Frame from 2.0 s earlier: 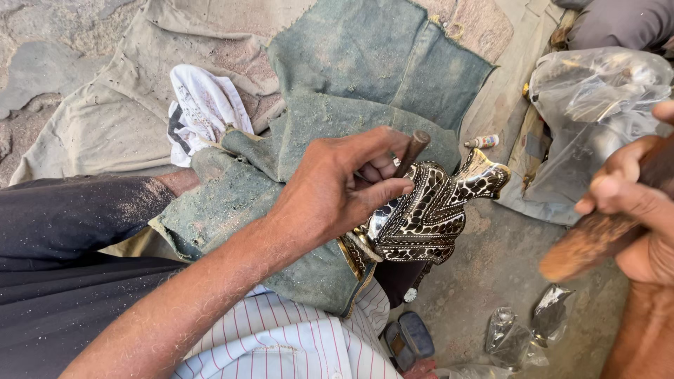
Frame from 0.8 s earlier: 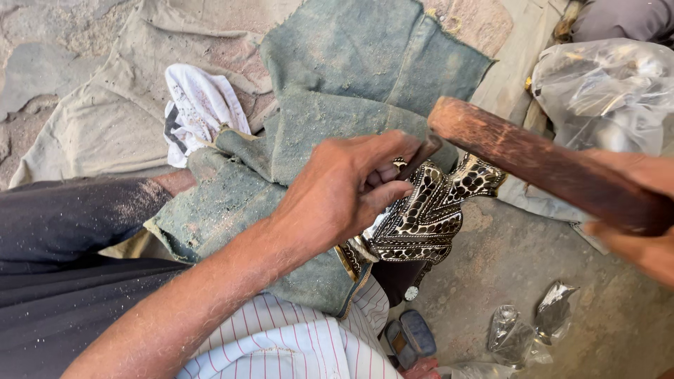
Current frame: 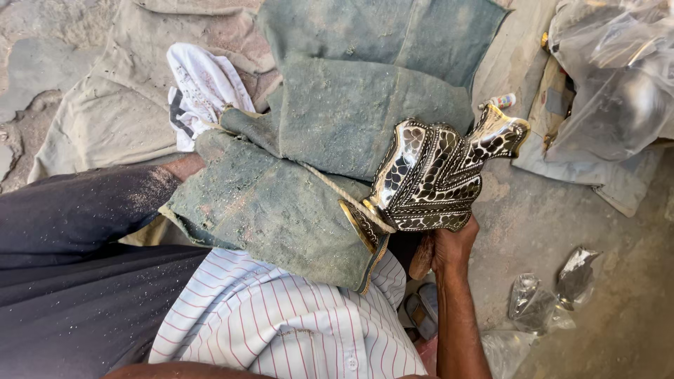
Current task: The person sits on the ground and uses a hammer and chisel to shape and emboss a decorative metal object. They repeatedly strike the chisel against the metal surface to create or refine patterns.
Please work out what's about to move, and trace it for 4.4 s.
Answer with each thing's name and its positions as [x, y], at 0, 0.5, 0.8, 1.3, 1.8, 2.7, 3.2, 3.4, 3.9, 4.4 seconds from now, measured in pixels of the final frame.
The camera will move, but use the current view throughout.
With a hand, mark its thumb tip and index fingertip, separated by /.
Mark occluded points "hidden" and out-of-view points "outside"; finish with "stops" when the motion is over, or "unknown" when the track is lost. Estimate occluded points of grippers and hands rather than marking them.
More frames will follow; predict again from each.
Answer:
small metal chisel: [429, 236] [428, 296] [451, 167] [480, 166] [481, 175] [380, 139] [435, 159] [440, 163] [436, 175] [440, 177]
wooden stick mallet: [423, 256] [424, 254] [439, 242] [601, 241] [635, 234] [502, 284] [619, 259] [655, 251] outside [599, 190]
left hand: [433, 351]/[447, 307] [403, 321]/[424, 275] [429, 196]/[440, 171] [459, 191]/[493, 152] [461, 198]/[498, 161] [383, 171]/[386, 141] [423, 192]/[441, 142] [429, 192]/[457, 143] [420, 202]/[455, 159] [415, 204]/[454, 165]
right hand: [431, 209]/[436, 203] [425, 213]/[432, 203] [433, 221]/[440, 210] [517, 271]/[544, 244] [542, 270]/[566, 270] [442, 281]/[455, 272] [527, 278]/[559, 246] [558, 263]/[584, 246] [627, 216]/[635, 211] [601, 240]/[613, 197]

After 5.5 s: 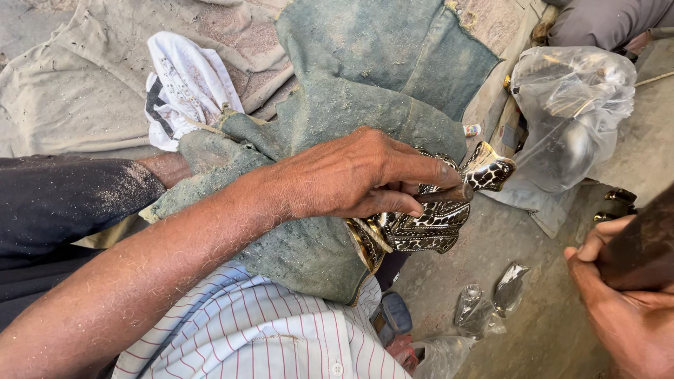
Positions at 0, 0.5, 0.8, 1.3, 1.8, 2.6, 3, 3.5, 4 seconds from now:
wooden stick mallet: [645, 244] [577, 217] [589, 210] [539, 226] [642, 229] [595, 199] [644, 206] [599, 191] [562, 202]
left hand: [422, 217]/[457, 182] [425, 222]/[456, 188] [423, 220]/[457, 185] [422, 220]/[454, 190] [429, 220]/[462, 186] [425, 217]/[459, 185] [421, 217]/[453, 182] [430, 212]/[465, 171] [436, 213]/[468, 177]
right hand: [574, 255]/[592, 244] [567, 260]/[579, 230] [563, 265]/[571, 231] [579, 251]/[578, 246] [596, 255]/[599, 233] [573, 248]/[583, 225] [572, 257]/[598, 226] [570, 256]/[587, 246] [565, 251]/[572, 220]

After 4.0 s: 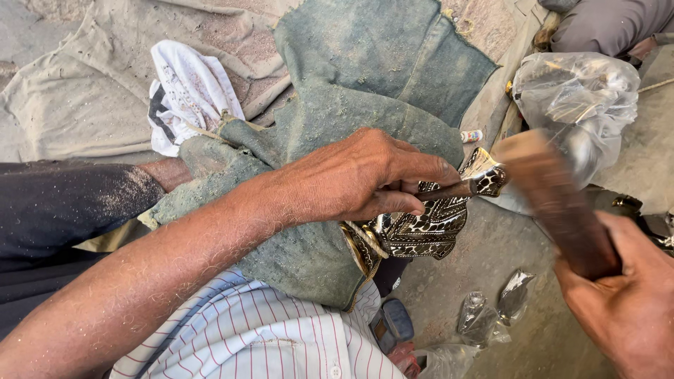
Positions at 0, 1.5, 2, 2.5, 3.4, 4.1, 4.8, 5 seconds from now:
small metal chisel: [444, 193] [440, 192] [435, 189] [434, 189] [440, 171] [432, 154] [445, 164] [452, 166]
wooden stick mallet: [558, 205] [561, 206] [545, 197] [561, 194] [645, 235] [587, 139] [551, 153] [626, 204]
left hand: [428, 216]/[460, 181] [425, 215]/[457, 180] [420, 214]/[451, 182] [418, 213]/[452, 176] [426, 199]/[453, 150] [429, 190]/[423, 156] [438, 198]/[440, 159] [439, 200]/[450, 158]
right hand: [562, 254]/[568, 223] [574, 252]/[585, 233] [552, 250]/[559, 216] [556, 243]/[567, 213] [579, 236]/[608, 229] [607, 200]/[614, 190] [585, 232]/[586, 194] [581, 224]/[588, 193]

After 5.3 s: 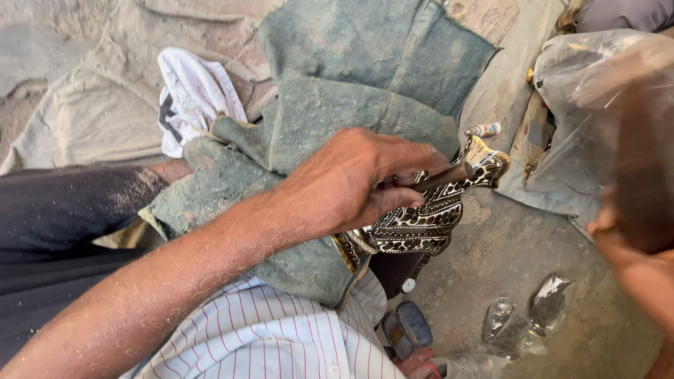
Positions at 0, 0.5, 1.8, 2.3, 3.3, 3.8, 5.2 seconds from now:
small metal chisel: [441, 179] [438, 175] [378, 175] [376, 177] [376, 176] [376, 178] [373, 181]
wooden stick mallet: [642, 158] [651, 228] [532, 152] [529, 142] [624, 85] [536, 147] [520, 173]
left hand: [423, 204]/[445, 166] [422, 206]/[447, 164] [380, 208]/[380, 161] [380, 209]/[382, 163] [377, 208]/[379, 162] [375, 211]/[377, 172] [372, 213]/[379, 173]
right hand: [581, 229]/[600, 210] [593, 229]/[618, 218] [591, 180]/[582, 157] [604, 178]/[590, 164] [594, 187]/[579, 152] [590, 181]/[574, 157] [584, 201]/[577, 176]

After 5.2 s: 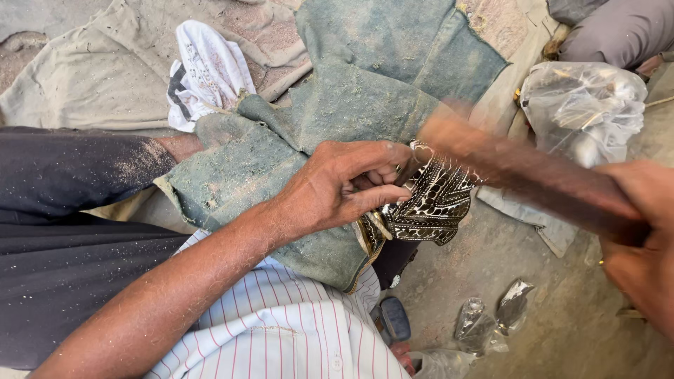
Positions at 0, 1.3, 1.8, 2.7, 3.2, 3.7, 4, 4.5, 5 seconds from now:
small metal chisel: [410, 167] [400, 174] [402, 169] [396, 167] [401, 171] [400, 152] [405, 152] [404, 161] [418, 163]
wooden stick mallet: [535, 176] [546, 149] [636, 125] [516, 170] [597, 147] [644, 111] [625, 102] [641, 148] [657, 196]
left hand: [405, 199]/[417, 160] [396, 203]/[402, 171] [399, 200]/[409, 160] [396, 197]/[398, 163] [393, 199]/[400, 165] [398, 186]/[409, 139] [399, 188]/[412, 145] [404, 194]/[414, 155] [412, 194]/[423, 153]
right hand: [594, 204]/[586, 181] [599, 228]/[581, 179] [602, 235]/[584, 184] [593, 224]/[576, 182] [587, 209]/[588, 182] [600, 187]/[622, 183] [604, 180]/[622, 182] [625, 196]/[631, 193] [609, 207]/[630, 168]

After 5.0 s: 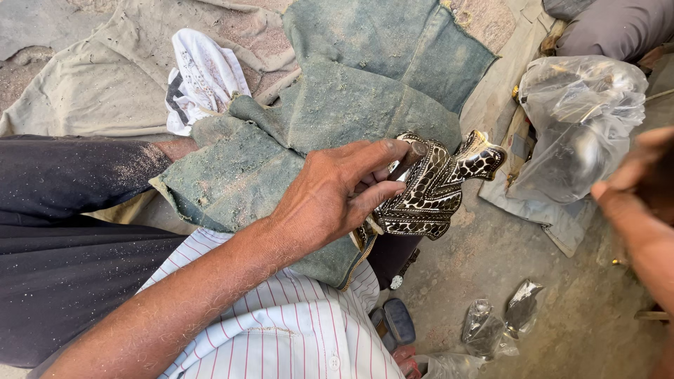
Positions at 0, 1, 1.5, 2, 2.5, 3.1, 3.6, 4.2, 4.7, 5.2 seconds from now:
small metal chisel: [406, 162] [406, 171] [448, 189] [455, 192] [451, 192] [443, 201] [426, 156] [432, 150] [435, 147] [438, 152]
wooden stick mallet: [659, 189] [549, 164] [611, 265] [617, 257] [619, 261] [525, 243] [566, 225] [620, 176] [589, 133] [525, 175]
left hand: [401, 194]/[411, 152] [402, 197]/[413, 158] [428, 209]/[462, 175] [435, 212]/[469, 183] [434, 211]/[462, 182] [426, 215]/[453, 187] [416, 187]/[431, 148] [434, 179]/[430, 150] [428, 177]/[439, 137] [431, 179]/[443, 134]
right hand: [609, 203]/[629, 162] [579, 218]/[587, 205] [575, 248]/[611, 231] [538, 264]/[560, 255] [529, 275]/[548, 261] [538, 275]/[558, 279] [508, 265]/[523, 237] [560, 238]/[579, 218] [548, 198]/[555, 187] [543, 201]/[545, 205]

